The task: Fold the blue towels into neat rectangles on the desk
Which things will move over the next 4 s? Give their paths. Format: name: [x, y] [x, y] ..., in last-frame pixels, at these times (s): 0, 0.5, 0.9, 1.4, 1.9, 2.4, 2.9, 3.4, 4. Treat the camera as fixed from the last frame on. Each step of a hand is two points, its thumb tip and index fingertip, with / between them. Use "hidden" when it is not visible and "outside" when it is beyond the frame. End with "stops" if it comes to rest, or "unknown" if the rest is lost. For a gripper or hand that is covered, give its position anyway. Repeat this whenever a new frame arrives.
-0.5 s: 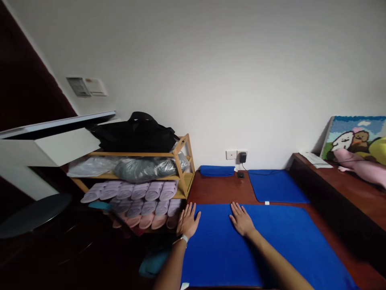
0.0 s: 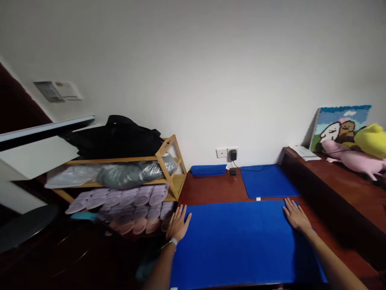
left hand: [189, 214]/[185, 205] [190, 216]/[185, 207] [189, 215]/[185, 206] [189, 215]/[185, 205] [189, 215]/[186, 206] [189, 215]/[185, 206] [189, 220]/[187, 210] [193, 250]/[191, 233] [193, 248]/[190, 231]
right hand: [283, 209]/[284, 199] [259, 208]/[259, 199] [221, 215]/[223, 204] [290, 211]/[292, 202] [231, 211]/[232, 201] [274, 210]/[275, 201] [281, 223]/[280, 210] [202, 250]/[206, 231] [307, 239]/[306, 226]

